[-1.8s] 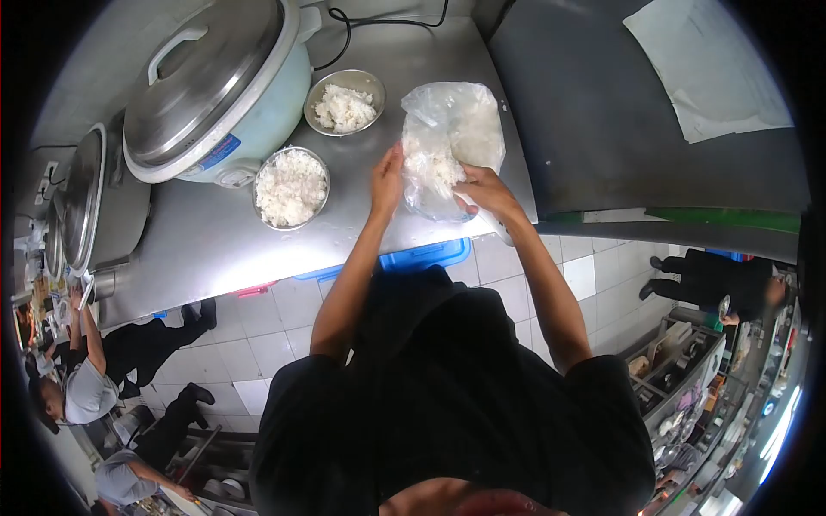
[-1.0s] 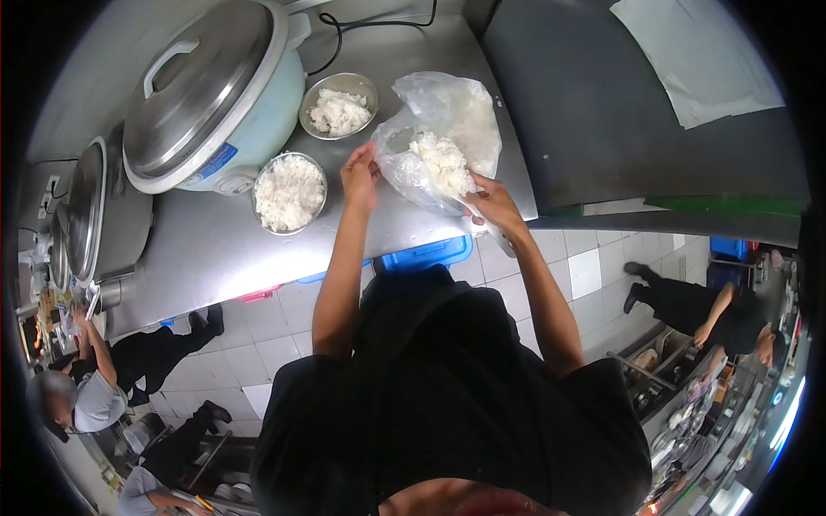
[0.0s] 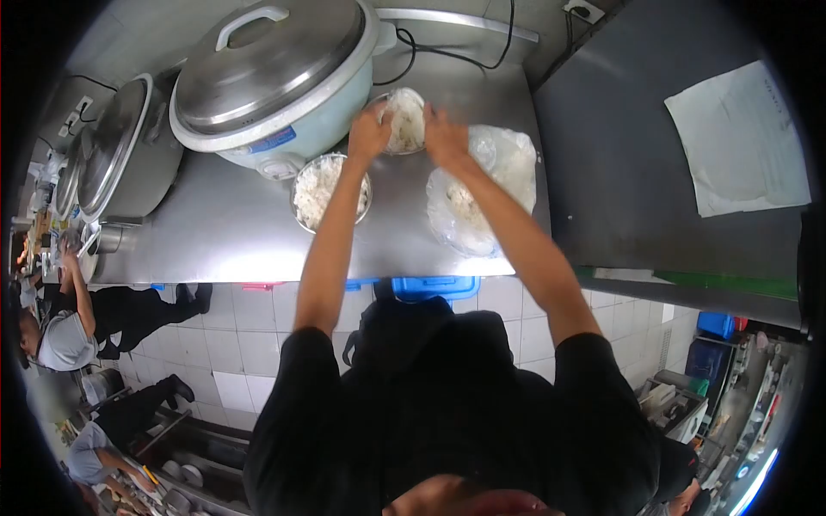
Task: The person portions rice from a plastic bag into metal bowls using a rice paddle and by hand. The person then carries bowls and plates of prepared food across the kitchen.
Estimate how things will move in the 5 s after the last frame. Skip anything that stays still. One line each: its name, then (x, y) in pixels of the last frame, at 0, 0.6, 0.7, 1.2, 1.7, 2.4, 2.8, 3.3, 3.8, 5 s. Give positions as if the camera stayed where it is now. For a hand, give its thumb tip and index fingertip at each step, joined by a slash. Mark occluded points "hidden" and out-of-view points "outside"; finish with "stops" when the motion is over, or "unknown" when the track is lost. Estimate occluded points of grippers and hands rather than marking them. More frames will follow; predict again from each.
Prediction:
white rice paddle: (421, 129) (431, 146) (433, 135) (530, 216) (489, 226) (519, 223) (462, 148) (518, 199) (492, 190) (492, 190)
metal bowl of rice: (398, 123) (398, 139) (403, 142) (406, 146) (406, 146) (406, 146) (406, 146) (404, 145) (451, 132) outside
left hand: (391, 110)/(383, 102) (363, 140)/(361, 126) (368, 143)/(367, 129) (408, 206)/(405, 186) (458, 200)/(446, 179) (398, 185)/(399, 178) (392, 176)/(380, 171) (403, 165)/(371, 162) (423, 160)/(404, 119) (554, 507)/(557, 506)
right hand: (433, 126)/(430, 100) (454, 166)/(430, 135) (453, 150)/(429, 123) (537, 212)/(536, 197) (488, 226)/(487, 229) (523, 221)/(519, 221) (470, 155)/(467, 132) (510, 206)/(519, 191) (530, 257)/(530, 247) outside

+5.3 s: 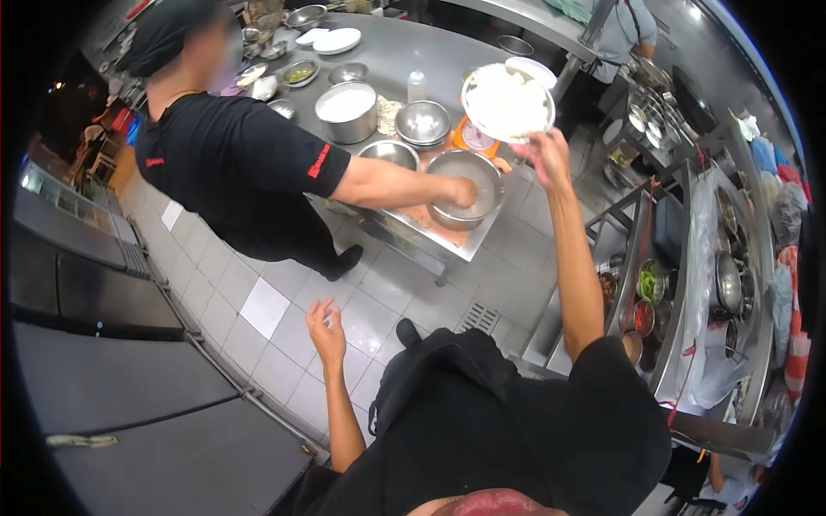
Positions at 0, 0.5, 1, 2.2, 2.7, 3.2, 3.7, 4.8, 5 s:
metal bowl of rice: (507, 103) (487, 91) (491, 94) (340, 512) outside outside outside outside outside
left hand: (335, 306)/(331, 297) (354, 365)/(348, 363) (389, 373)/(387, 373) outside outside outside outside outside outside
right hand: (531, 130)/(533, 123) (501, 106)/(500, 107) (510, 107)/(506, 114) (339, 490)/(326, 485) outside outside outside outside outside

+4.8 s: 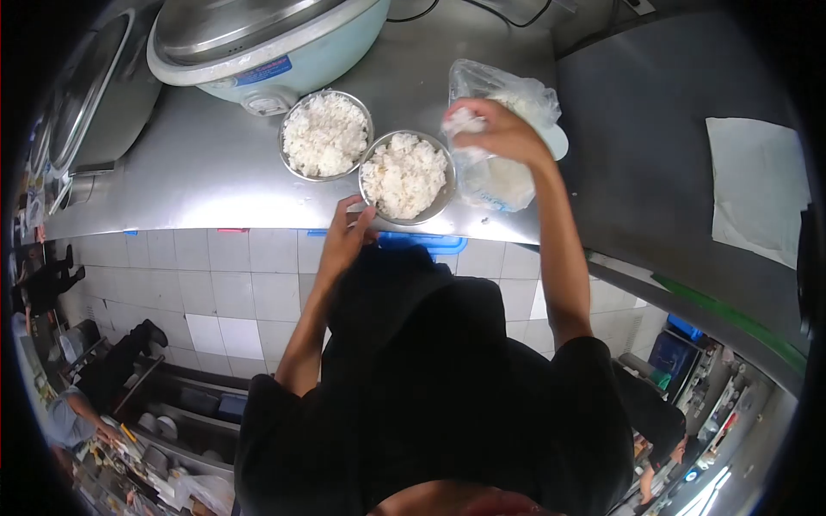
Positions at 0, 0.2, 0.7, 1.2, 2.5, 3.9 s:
metal bowl of rice: (407, 177) (409, 175) (513, 293) hidden hidden hidden
left hand: (371, 206)/(362, 196) (374, 194)/(367, 184) (404, 260)/(400, 247) (493, 349)/(486, 345) (592, 479)/(591, 478) (588, 482)/(585, 481)
right hand: (454, 138)/(447, 120) (423, 163)/(412, 142) (525, 302)/(532, 282) (500, 432)/(516, 425) (559, 485)/(558, 484) (575, 467)/(573, 466)

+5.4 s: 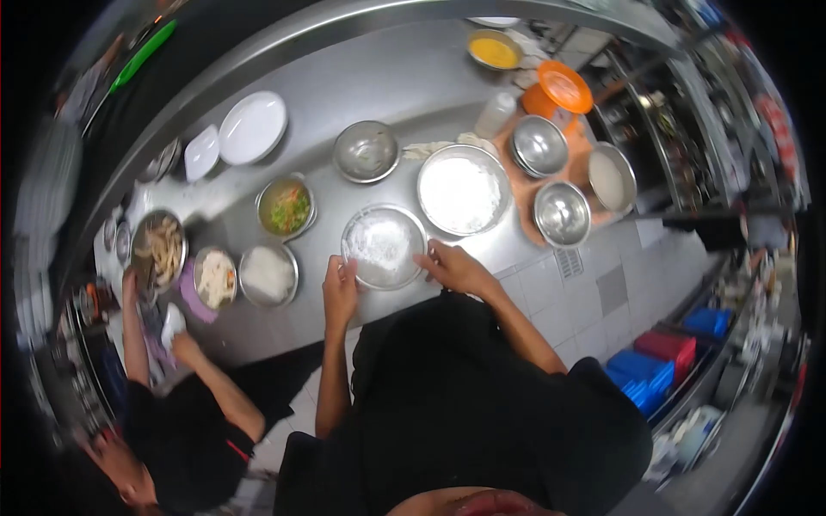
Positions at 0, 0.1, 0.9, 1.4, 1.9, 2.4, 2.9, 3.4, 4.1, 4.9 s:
metal bowl of white powder: (385, 246) (371, 277) (345, 400) (377, 486) (333, 494) (321, 499) (201, 474) (143, 440) (71, 368) (76, 364)
empty metal bowl: (366, 151) (366, 151) (332, 320) (296, 344) hidden hidden hidden hidden hidden hidden
left hand: (353, 259)/(351, 265) (342, 288)/(342, 296) (350, 419)/(348, 422) (392, 487)/(393, 489) (348, 499)/(349, 501) (327, 499)/(336, 502) (209, 480)/(210, 482) (146, 446)/(148, 447) (73, 373)/(74, 371) (77, 382)/(77, 381)
right hand: (419, 260)/(428, 252) (402, 257)/(407, 249) (353, 320)/(352, 319) (305, 342)/(306, 346) (324, 353)/(320, 352) (268, 420)/(272, 420) (202, 422)/(206, 422) (150, 387)/(153, 386) (140, 403)/(143, 404) (150, 407)/(153, 406)

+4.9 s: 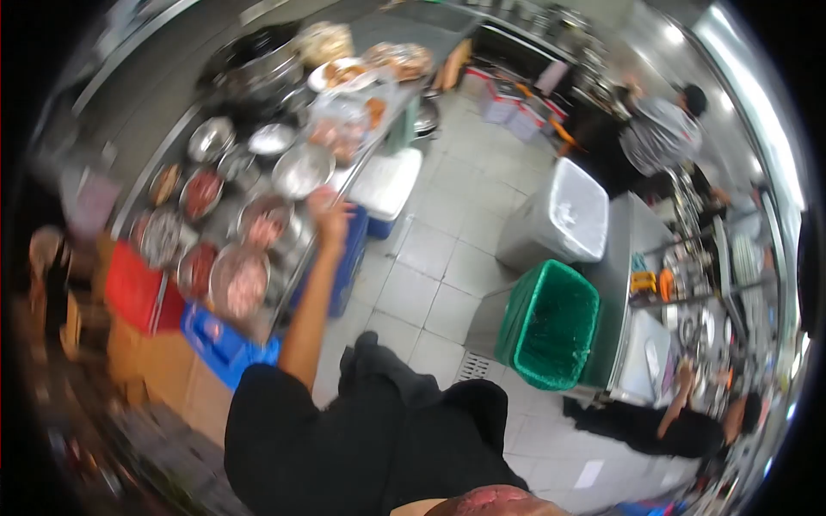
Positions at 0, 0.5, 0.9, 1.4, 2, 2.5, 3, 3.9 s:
shallow metal bowl with a white slab of food: (702, 395) (702, 395) (702, 395) (702, 395) (702, 395) (702, 395) (697, 382) (713, 344)
left hand: (341, 192)/(333, 186) (481, 400)/(482, 386) (511, 424)/(510, 414) (582, 466)/(580, 461) (609, 488)/(606, 484) (665, 473)/(663, 467) (690, 381)/(683, 378) (709, 345)/(707, 341)
right hand: (485, 411)/(480, 410) (481, 475)/(476, 473) (485, 491)/(482, 489) outside outside (617, 511)/(614, 511) (646, 493)/(643, 493) (689, 448)/(686, 448)

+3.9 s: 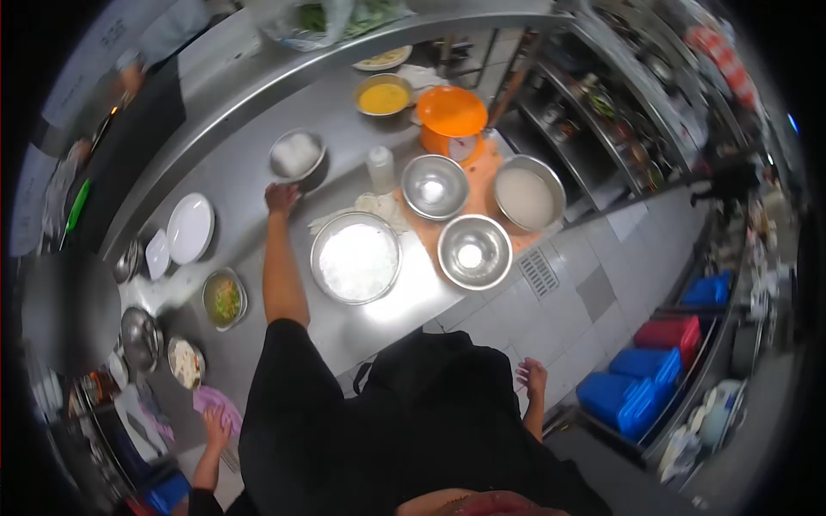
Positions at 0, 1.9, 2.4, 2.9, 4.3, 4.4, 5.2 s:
shallow metal bowl with a white slab of food: (297, 156) (305, 132) (305, 132) (305, 132) (305, 132) hidden hidden
round white plate for fried rice: (383, 57) (383, 57) (383, 57) (378, 55) (647, 301) (611, 242) (671, 205)

